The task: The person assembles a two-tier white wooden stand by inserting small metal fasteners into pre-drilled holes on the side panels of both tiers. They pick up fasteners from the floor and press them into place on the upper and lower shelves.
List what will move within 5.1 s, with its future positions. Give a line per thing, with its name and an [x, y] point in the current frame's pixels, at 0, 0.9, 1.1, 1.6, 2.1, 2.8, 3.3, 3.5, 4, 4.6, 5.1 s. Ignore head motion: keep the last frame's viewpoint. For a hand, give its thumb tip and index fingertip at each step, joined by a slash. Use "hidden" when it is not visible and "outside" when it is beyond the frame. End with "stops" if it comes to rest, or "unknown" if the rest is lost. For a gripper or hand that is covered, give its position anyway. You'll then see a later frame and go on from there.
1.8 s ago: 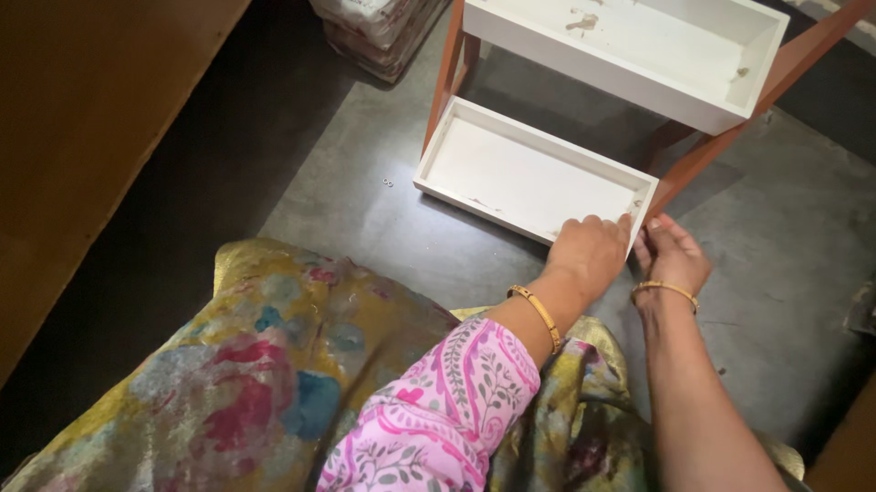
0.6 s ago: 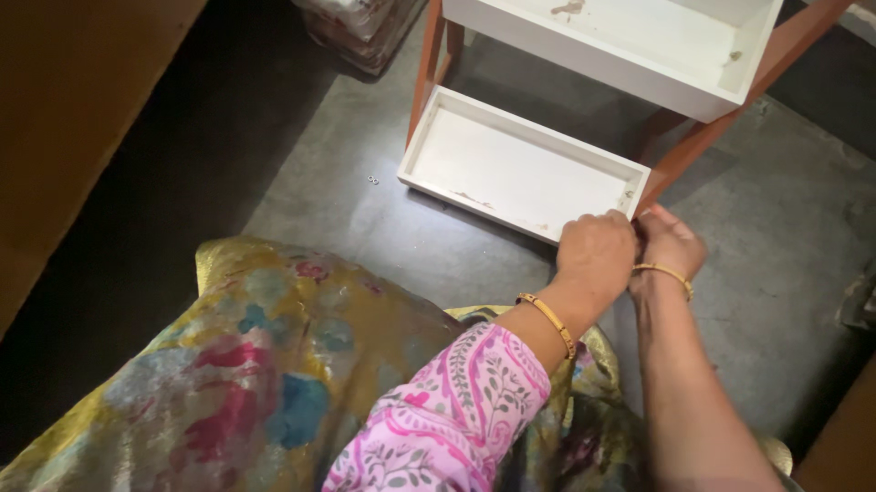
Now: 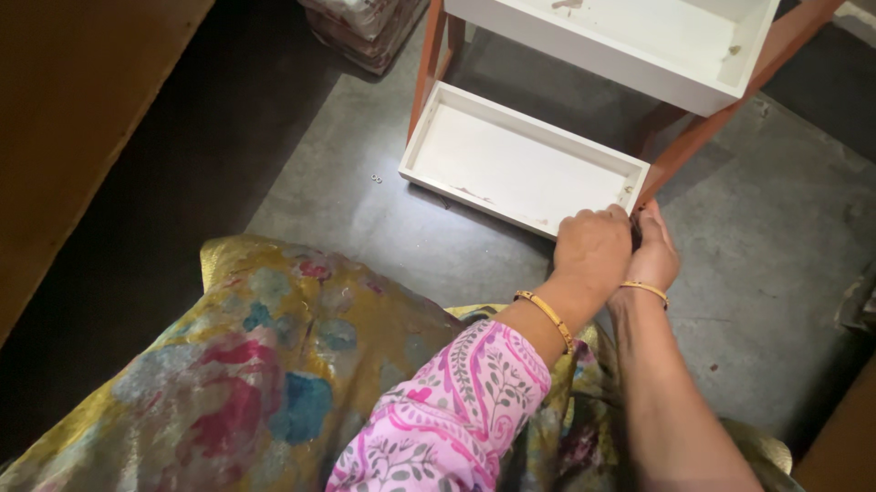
white wooden tray: [523, 164] [523, 163] [521, 166] [520, 163] [516, 158] [544, 157] [544, 157] [544, 157] [544, 157] [529, 153] [532, 151]
small metal nut: [378, 179] [378, 179] [378, 179] [378, 179] [378, 179] hidden hidden hidden hidden hidden [614, 185]
left hand: [617, 232]/[612, 228] [614, 237]/[612, 220] [609, 238]/[611, 220] [607, 235]/[608, 210] [594, 245]/[599, 210] [400, 186]/[393, 173] [390, 172]/[387, 173] [383, 171]/[378, 170] [496, 148]/[491, 138] [604, 183]/[598, 191] [605, 178]/[604, 185]
right hand: [647, 212]/[643, 194] [643, 210]/[642, 206] [642, 208]/[639, 206] [639, 210]/[627, 224] [612, 194]/[625, 198] [446, 206]/[445, 195] [425, 211]/[426, 188] [421, 207]/[424, 185] [597, 179]/[595, 177] [603, 213]/[637, 192] [599, 210]/[634, 184]

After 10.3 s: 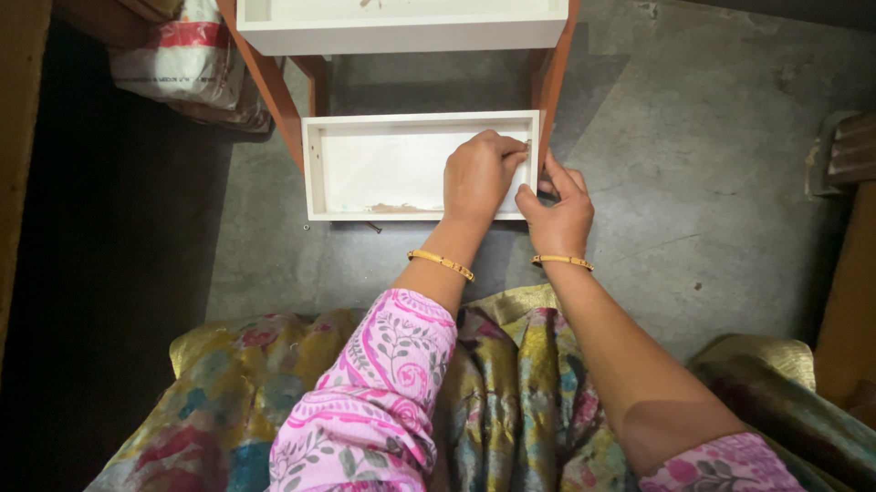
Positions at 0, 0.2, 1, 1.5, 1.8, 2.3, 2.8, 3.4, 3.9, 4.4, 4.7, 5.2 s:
left hand: [522, 154]/[522, 147] [521, 158]/[518, 150] [521, 156]/[523, 149] [520, 151]/[517, 151] [521, 152]/[519, 145] [517, 153]/[519, 150] [514, 162]/[522, 142] stops

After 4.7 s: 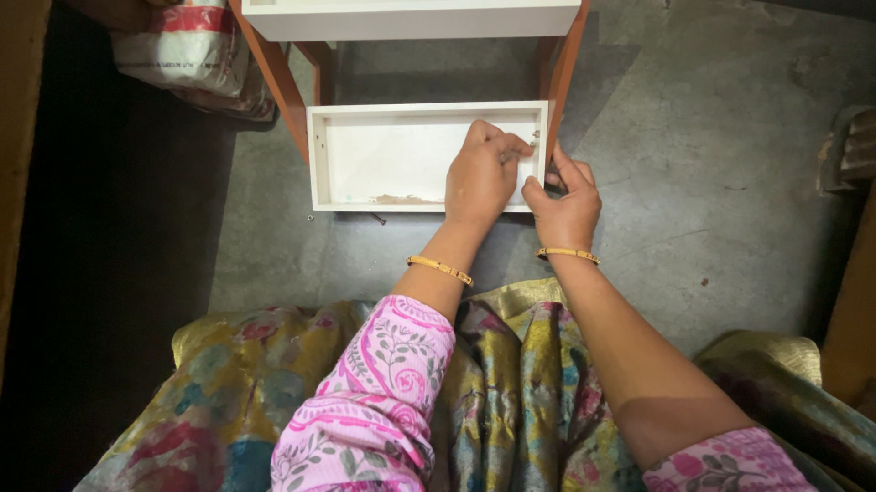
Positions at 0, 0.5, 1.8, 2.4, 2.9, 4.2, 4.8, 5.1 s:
white wooden tray: [427, 156] [427, 156] [429, 155] [429, 156] [428, 157] [475, 152] [473, 169] [473, 169]
small metal nut: [534, 142] [534, 143] [537, 141] [537, 142] [535, 143] [574, 127] stops
left hand: [514, 157]/[526, 150] [514, 157]/[529, 145] [512, 156]/[529, 149] [510, 156]/[532, 141] [534, 140]/[531, 160] [495, 188]/[510, 160] [367, 263]/[369, 254] [364, 250]/[369, 245]
right hand: [530, 182]/[551, 141] [530, 183]/[552, 140] [531, 181]/[554, 141] [531, 182]/[555, 141] [532, 183]/[553, 141] [580, 161]/[600, 128] [428, 250]/[429, 239] [409, 254]/[406, 240]

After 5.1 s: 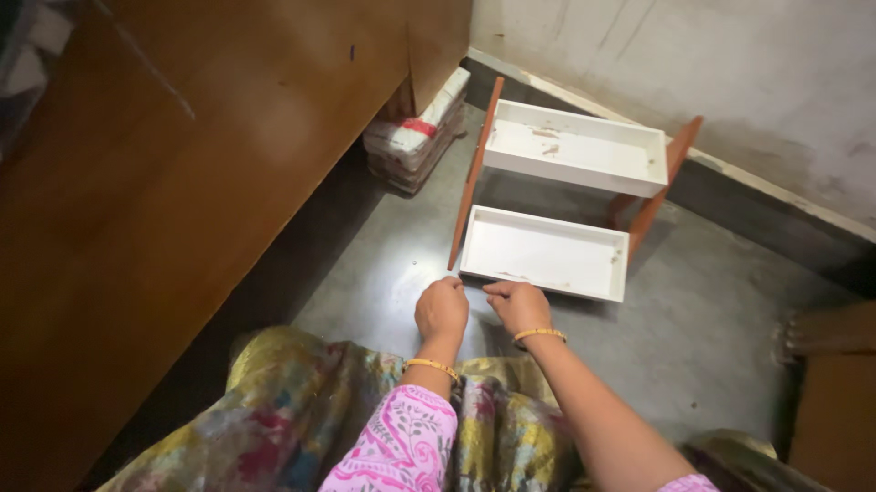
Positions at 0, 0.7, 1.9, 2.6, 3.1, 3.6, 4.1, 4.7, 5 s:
left hand: [460, 284]/[460, 284] [467, 276]/[457, 275] [451, 215]/[449, 210] [450, 208]/[454, 203] [462, 203]/[463, 198] [455, 205]/[457, 200] [458, 205]/[458, 200] [481, 217]/[466, 185] [480, 217]/[464, 182]
right hand: [489, 298]/[488, 290] [495, 266]/[497, 251] [508, 270]/[499, 263] [508, 263]/[499, 257] stops

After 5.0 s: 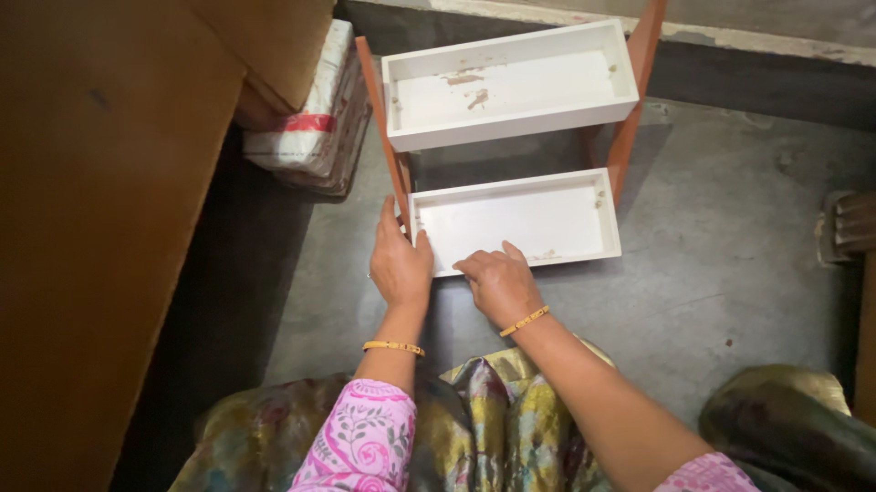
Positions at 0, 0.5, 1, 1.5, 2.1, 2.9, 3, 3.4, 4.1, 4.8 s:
white wooden tray: [513, 223] [524, 231] stops
left hand: [420, 231]/[387, 196] [378, 287]/[363, 275] [375, 283]/[373, 282] [408, 257]/[407, 254] [423, 221]/[425, 243] [410, 259]/[406, 255] [414, 260]/[396, 248] [420, 252]/[402, 231] stops
right hand: [471, 273]/[457, 268] [451, 277]/[442, 267] [450, 276]/[441, 268] [443, 255]/[441, 246] [445, 232]/[430, 222] [466, 237]/[466, 238] [459, 233]/[460, 235] [434, 229]/[435, 231] [431, 231]/[429, 224] [429, 229]/[428, 231]

